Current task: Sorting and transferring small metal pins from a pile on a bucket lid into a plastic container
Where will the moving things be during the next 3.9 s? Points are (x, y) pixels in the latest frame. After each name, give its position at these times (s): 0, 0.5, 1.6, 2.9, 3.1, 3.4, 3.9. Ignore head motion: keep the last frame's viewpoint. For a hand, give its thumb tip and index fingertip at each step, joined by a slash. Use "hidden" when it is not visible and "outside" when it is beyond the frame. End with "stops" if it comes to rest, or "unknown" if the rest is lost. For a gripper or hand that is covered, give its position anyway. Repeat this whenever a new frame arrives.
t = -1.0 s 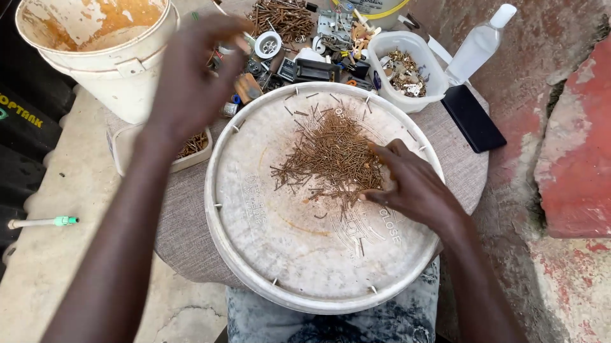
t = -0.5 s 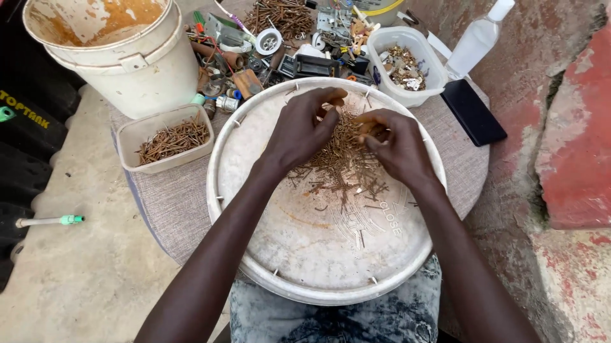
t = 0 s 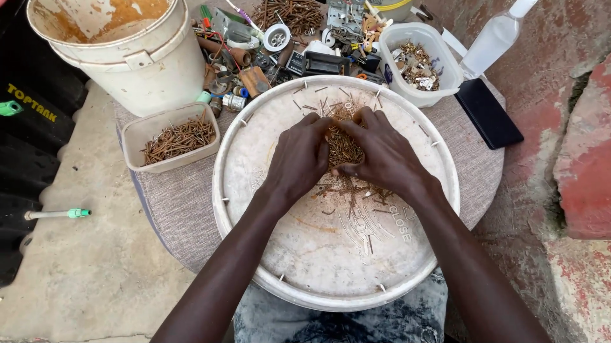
pile of small rusty pins: (344, 148) (347, 150) (338, 150) (329, 138) (328, 143) (339, 134) (339, 134)
small bunch of rusty pins: hidden hidden hidden hidden hidden (330, 134) (355, 108)
left hand: (323, 138)/(338, 132) (313, 138)/(328, 124) (326, 83)/(335, 73) (320, 53)/(337, 66) (320, 52)/(338, 64) (319, 55)/(338, 68) (310, 48)/(350, 45)
right hand: (337, 169)/(336, 131) (372, 139)/(357, 133) (351, 165)/(342, 130) (329, 149)/(329, 116) (319, 154)/(328, 124) (327, 150)/(327, 136) (342, 106)/(343, 104)

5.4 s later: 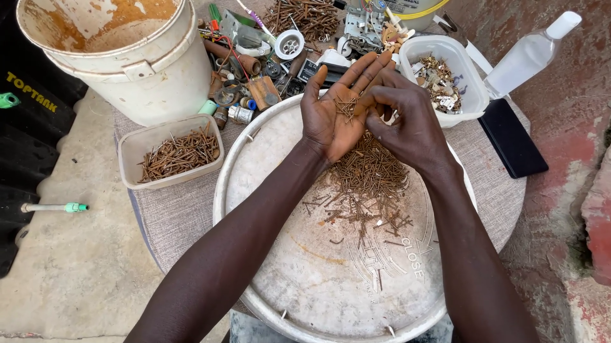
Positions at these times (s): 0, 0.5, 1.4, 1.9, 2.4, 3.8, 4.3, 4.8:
left hand: (325, 65)/(375, 53) (324, 66)/(372, 52) (329, 67)/(381, 52) (331, 68)/(383, 52) (333, 73)/(382, 63) (324, 70)/(379, 64) (315, 68)/(364, 63) (312, 68)/(361, 56)
right hand: (370, 112)/(356, 110) (361, 110)/(356, 108) (382, 84)/(381, 90) (365, 98)/(366, 100) (360, 117)/(356, 102) (374, 97)/(377, 97) (371, 98)/(379, 94) (238, 128)/(224, 119)

